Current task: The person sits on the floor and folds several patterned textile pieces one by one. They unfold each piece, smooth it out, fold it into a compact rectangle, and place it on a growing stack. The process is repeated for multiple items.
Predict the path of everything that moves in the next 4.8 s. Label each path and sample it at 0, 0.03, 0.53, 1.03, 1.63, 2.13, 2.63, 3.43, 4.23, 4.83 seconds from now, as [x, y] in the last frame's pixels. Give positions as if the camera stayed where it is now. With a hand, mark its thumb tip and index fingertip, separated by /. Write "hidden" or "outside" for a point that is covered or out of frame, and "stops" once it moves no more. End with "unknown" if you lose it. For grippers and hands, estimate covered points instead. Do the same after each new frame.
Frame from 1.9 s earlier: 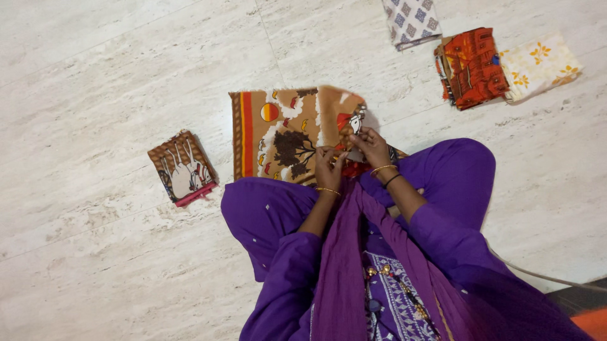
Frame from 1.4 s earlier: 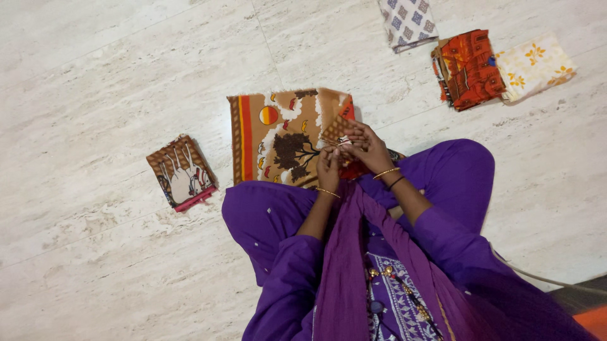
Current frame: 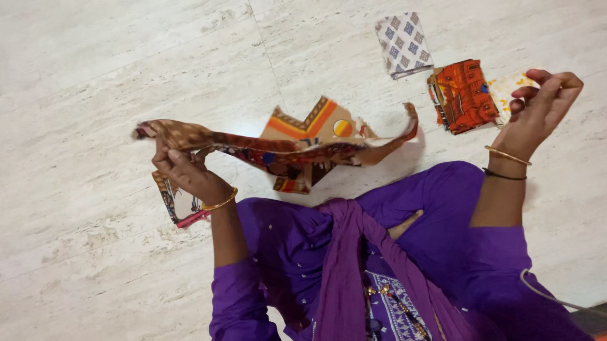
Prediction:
brown and orange village-print cloth: [289, 150] [289, 151] [266, 183] [253, 141] [325, 130] [340, 137] [306, 110] [333, 134] [351, 129] [352, 128]
left hand: [174, 153]/[176, 145] [171, 154]/[173, 146] [154, 200]/[159, 193] [120, 88]/[122, 94] [227, 190]/[215, 177] [218, 201]/[216, 199] [160, 122]/[169, 113] [207, 202]/[215, 197] [256, 171]/[241, 167] [239, 169]/[239, 167]
right hand: [547, 82]/[538, 82] [540, 80]/[534, 78] [321, 210]/[310, 196] [382, 73]/[376, 66] [478, 129]/[473, 122] [450, 155]/[456, 149] [409, 20]/[398, 21] [456, 128]/[458, 118] [464, 126]/[467, 117] [476, 127]/[489, 112]

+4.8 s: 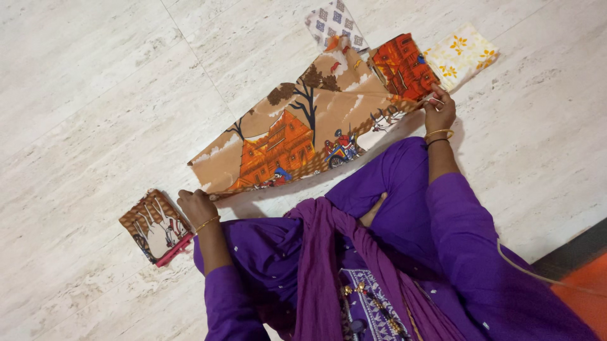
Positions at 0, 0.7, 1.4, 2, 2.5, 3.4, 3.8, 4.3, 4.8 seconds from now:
brown and orange village-print cloth: [303, 131] [309, 123] [305, 114] [312, 134] [318, 144] [318, 140] [326, 144] [338, 148] [287, 168]
left hand: [202, 197]/[202, 195] [183, 191]/[181, 192] [163, 200]/[159, 198] [160, 230]/[157, 230] [160, 243]/[156, 242] [347, 158]/[346, 152] [343, 157]/[336, 143] [331, 145]/[333, 141] [210, 143]/[207, 151]
right hand: [425, 102]/[434, 84] [431, 100]/[433, 95] [423, 105]/[425, 99] [432, 90]/[436, 82] [434, 95]/[465, 81] [363, 140]/[364, 111] [360, 155]/[359, 124] [347, 163]/[351, 128] [372, 143]/[376, 113]

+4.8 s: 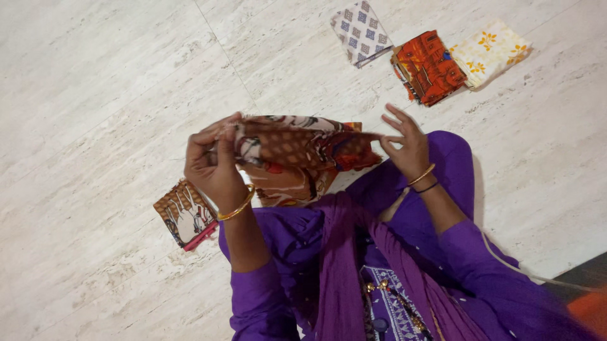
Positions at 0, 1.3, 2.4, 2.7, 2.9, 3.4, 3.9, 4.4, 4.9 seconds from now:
brown and orange village-print cloth: [299, 156] [195, 52] [300, 140] [195, 86] [239, 119] [291, 137] [294, 147] [349, 146] [284, 104]
left hand: [228, 128]/[226, 136] [116, 149]/[120, 155] [187, 157]/[188, 164] [156, 208]/[151, 209] [266, 207]/[259, 210] [327, 188]/[322, 187] [321, 186]/[307, 172] [244, 177]/[243, 171] [162, 150]/[160, 144]
right hand: [384, 137]/[387, 107] [332, 10]/[333, 4] [309, 48]/[308, 42] unknown

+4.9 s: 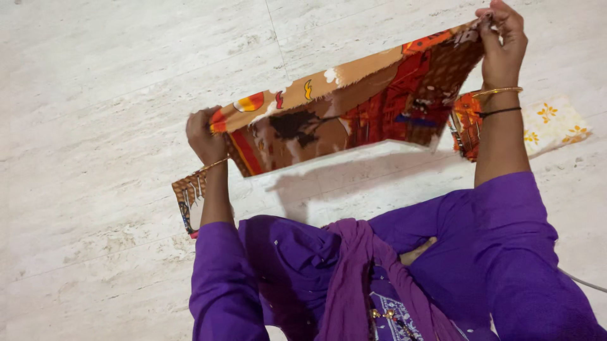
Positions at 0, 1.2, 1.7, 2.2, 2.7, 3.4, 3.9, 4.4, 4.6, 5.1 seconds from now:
brown and orange village-print cloth: [351, 109] [332, 166] [354, 165] [347, 167] [345, 168] [335, 162] [333, 163] [338, 158] [342, 159] [346, 156]
left hand: [219, 118]/[219, 111] [294, 184]/[279, 162] [311, 199]/[285, 163] [305, 202]/[276, 164] [300, 202]/[274, 164] [339, 184]/[334, 160] [300, 171]/[287, 157] [276, 189]/[261, 197] [284, 192]/[273, 198] [284, 195]/[277, 196]
right hand: [483, 26]/[486, 17] [343, 185]/[336, 168] [366, 176]/[375, 156] [332, 165]/[335, 146] [417, 143]/[430, 126] [349, 175]/[354, 154] [394, 161]/[406, 141] [416, 179]/[430, 175] [417, 171]/[429, 171] [418, 171]/[431, 165]

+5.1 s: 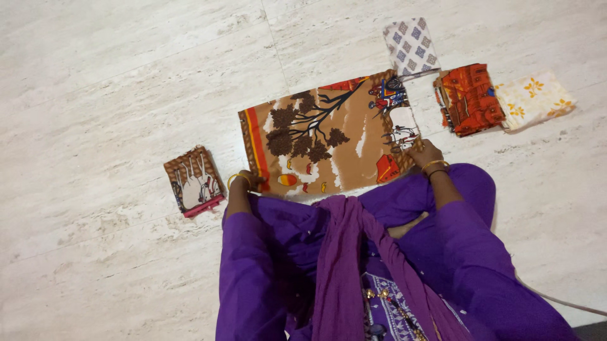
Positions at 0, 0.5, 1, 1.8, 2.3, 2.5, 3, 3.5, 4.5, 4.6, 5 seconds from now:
brown and orange village-print cloth: [330, 135] [332, 136] [311, 122] [297, 121] [297, 122] [293, 126] [308, 143] [330, 124] [351, 135] [350, 147] [351, 151]
left hand: [269, 177]/[262, 178] [272, 162]/[266, 160] [276, 149]/[270, 139] [278, 146]/[273, 138] [267, 144]/[266, 136] [256, 143]/[258, 137] [235, 116]/[235, 104] [331, 181]/[325, 164] [325, 164]/[314, 152] [324, 162]/[311, 149] [327, 176]/[306, 154]
right hand: [402, 149]/[416, 144] [400, 148]/[412, 137] [302, 139]/[302, 115] [277, 157]/[278, 123] [336, 173]/[333, 160] [347, 147]/[343, 139] [351, 64]/[344, 60] [415, 95]/[406, 93] [339, 185]/[338, 176] [347, 189]/[348, 186] [316, 169]/[314, 151]

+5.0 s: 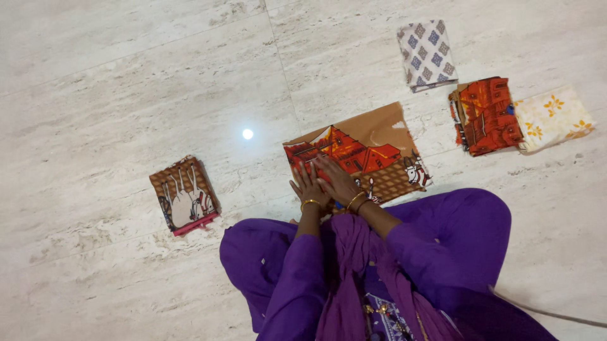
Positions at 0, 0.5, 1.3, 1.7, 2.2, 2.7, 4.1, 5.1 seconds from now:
left hand: [329, 183]/[307, 161] [341, 195]/[307, 163] [342, 194]/[308, 161] [342, 193]/[307, 160] [346, 174]/[330, 155] [330, 154]/[321, 134] [323, 168]/[309, 150] [322, 166]/[309, 147]
right hand: [319, 180]/[317, 159] [381, 133]/[394, 111] [352, 123]/[361, 99] [340, 171]/[341, 147] [376, 152]/[383, 131] [376, 155]/[383, 134] [368, 154]/[378, 133] [402, 157]/[414, 144]

